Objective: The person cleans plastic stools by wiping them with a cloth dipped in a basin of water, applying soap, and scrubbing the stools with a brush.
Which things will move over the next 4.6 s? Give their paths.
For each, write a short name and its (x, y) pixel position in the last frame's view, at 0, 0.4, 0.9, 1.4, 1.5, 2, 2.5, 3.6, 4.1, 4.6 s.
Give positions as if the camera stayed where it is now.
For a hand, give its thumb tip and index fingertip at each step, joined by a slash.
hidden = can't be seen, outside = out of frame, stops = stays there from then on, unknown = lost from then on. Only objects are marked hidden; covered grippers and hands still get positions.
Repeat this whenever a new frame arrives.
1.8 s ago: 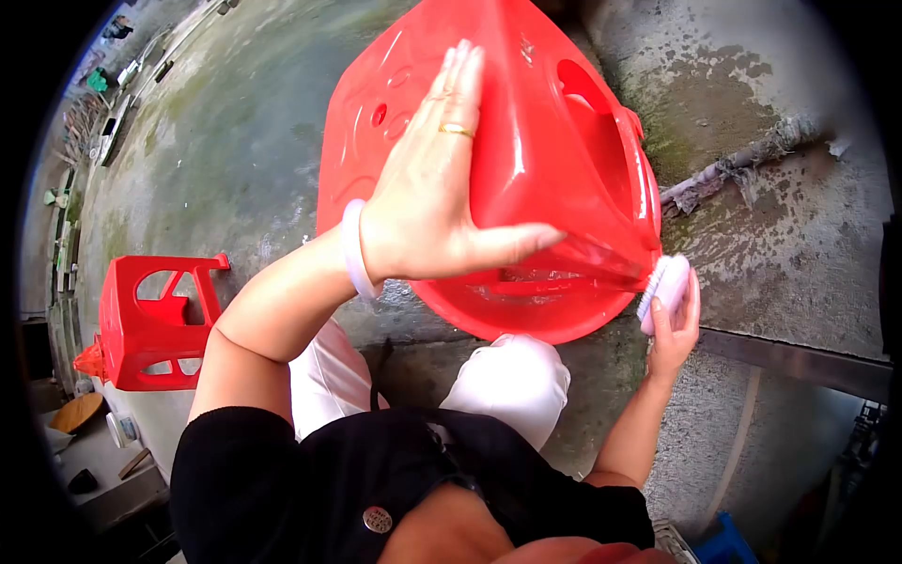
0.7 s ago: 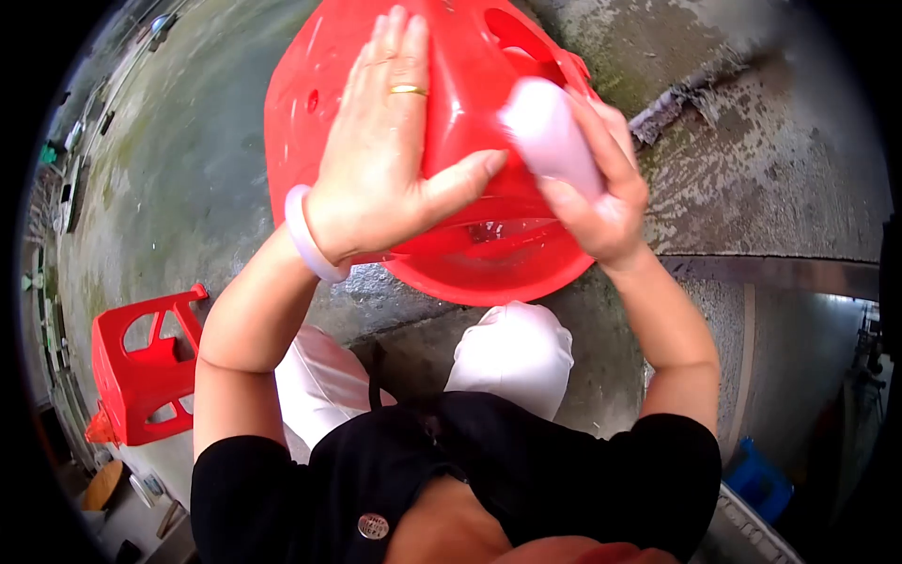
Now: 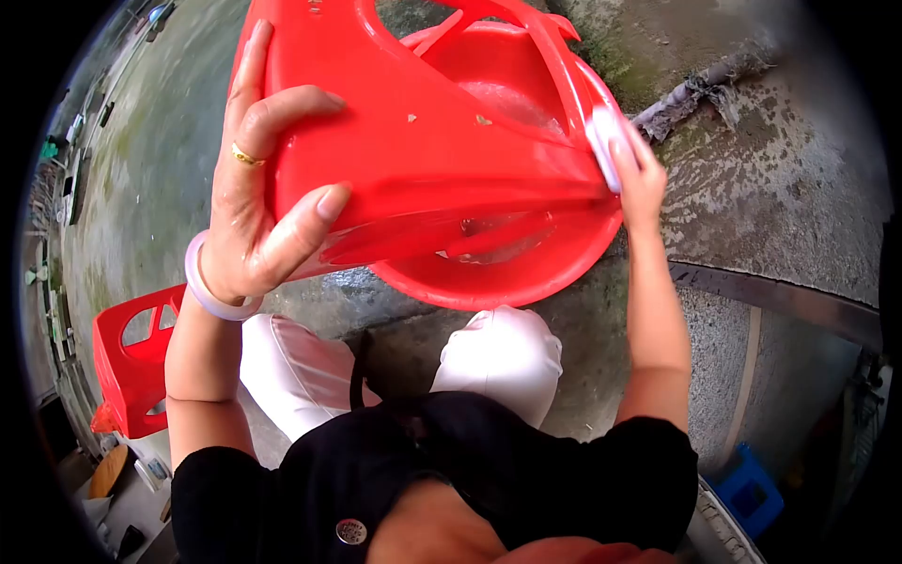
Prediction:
red plastic stool: (416, 127) (409, 133) (424, 105) (473, 164) (476, 148) (459, 169) (454, 185) (359, 143) (364, 84) (397, 126)
pale pink scrub brush: (609, 147) (583, 96) (594, 66) (603, 83) (602, 129) (624, 230) (582, 249) (584, 96) (651, 149) (558, 196)
left hand: (344, 220)/(340, 115) (367, 266)/(364, 172) (327, 267)/(327, 176) (364, 258)/(354, 152) (355, 240)/(340, 138) (344, 241)/(339, 129) (374, 213)/(368, 102) (214, 181)/(247, 188) (156, 99)/(196, 86) (209, 35)/(203, 23)
right hand: (609, 138)/(619, 117) (579, 100)/(589, 71) (581, 44)/(588, 42) (605, 67)/(599, 62) (610, 120)/(607, 104) (616, 238)/(637, 219) (581, 247)/(604, 241) (602, 75)/(584, 66) (687, 156)/(665, 119) (566, 189)/(562, 180)

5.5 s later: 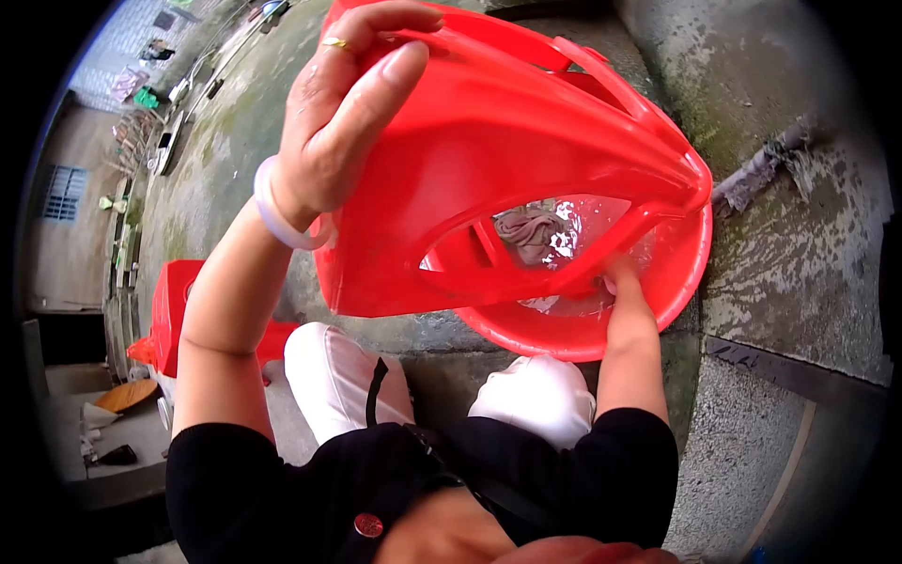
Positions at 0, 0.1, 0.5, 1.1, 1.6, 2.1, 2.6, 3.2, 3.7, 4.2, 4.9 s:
red plastic stool: (500, 162) (484, 153) (506, 165) (537, 190) (527, 187) (556, 227) (500, 228) (450, 242) (345, 268) (358, 253) (345, 235)
pale pink scrub brush: (609, 283) (636, 254) (689, 140) (688, 150) (700, 169) (672, 214) (703, 193) (681, 195) (354, 135) (591, 216) (437, 77)
left hand: (397, 47)/(435, 13) (387, 4)/outside outside (632, 13)/(612, 6) (626, 13)/(602, 5) (570, 197)/(578, 151) (426, 315)/(424, 267) (412, 307)/(371, 251) (417, 332)/(268, 213) (405, 328)/(298, 198) (403, 354)/(338, 254)
right hand: (605, 259)/(619, 251) (623, 246)/(637, 248) (703, 150)/(726, 111) (682, 149)/(729, 148) (681, 164)/(723, 170) (654, 238)/(698, 172) (691, 184)/(708, 166) (672, 194)/(694, 172) (354, 161)/(342, 97) (602, 254)/(583, 191) (439, 85)/(433, 53)

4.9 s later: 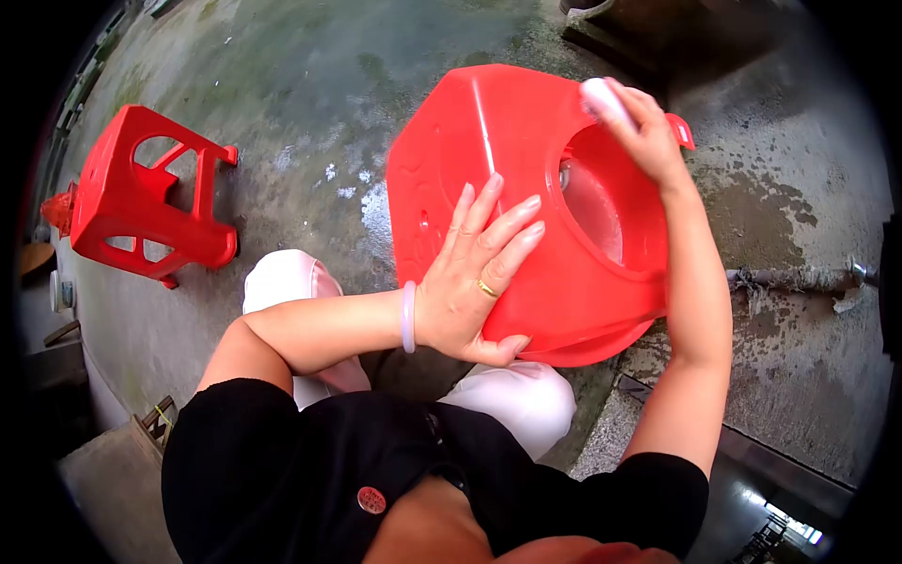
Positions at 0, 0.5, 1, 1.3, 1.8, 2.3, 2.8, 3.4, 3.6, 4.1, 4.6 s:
red plastic stool: (536, 204) (535, 202) (556, 204) (558, 204) (559, 199) (578, 220) (548, 207) (559, 179) (558, 179) (574, 196) (611, 254)
pale pink scrub brush: (606, 106) (488, 119) (674, 140) (666, 223) (680, 185) (709, 340) (652, 359) (604, 314) (600, 315) (592, 315) (605, 332)
left hand: (523, 333)/(549, 227) (524, 331)/(543, 268) (534, 305)/(549, 252) (572, 257)/(595, 219) (579, 267)/(577, 216) (595, 247)/(568, 206) (518, 331)/(513, 309) (461, 280)/(461, 267) (433, 253)/(433, 243) (442, 237)/(441, 226) (562, 276)/(614, 282)
right hand: (608, 115)/(613, 84) (508, 145)/(497, 90) (673, 154)/(683, 131) (685, 276)/(689, 244) (685, 224)/(696, 195) (704, 328)/(709, 321) (639, 341)/(642, 334) (603, 293)/(603, 295) (583, 294)/(599, 298) (582, 296)/(594, 298) (617, 320)/(625, 324)

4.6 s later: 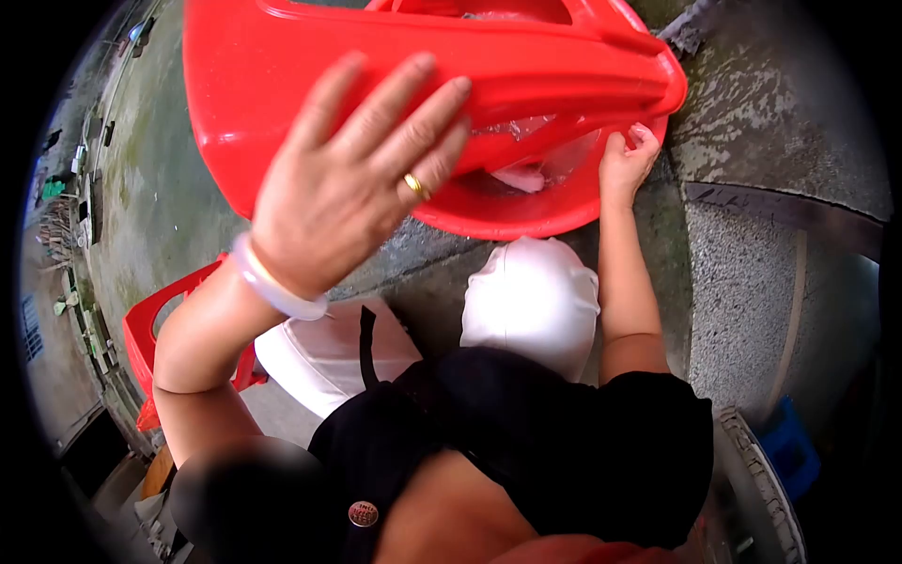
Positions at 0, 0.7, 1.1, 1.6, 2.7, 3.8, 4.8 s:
red plastic stool: (423, 85) (455, 44) (456, 54) (456, 66) (352, 72) (327, 75) (315, 87)
pale pink scrub brush: (519, 178) (528, 177) (689, 134) (750, 65) (150, 73) outside outside
left hand: (391, 164)/(461, 109) (373, 131)/(432, 18) (367, 151)/(442, 30) (362, 151)/(444, 32) (367, 166)/(409, 82) (379, 163)/(420, 85) (380, 164)/(418, 89)
right hand: (615, 132)/(629, 129) (527, 191)/(525, 173) (635, 152)/(661, 129) (670, 64)/(691, 43) (563, 28)/outside outside outside

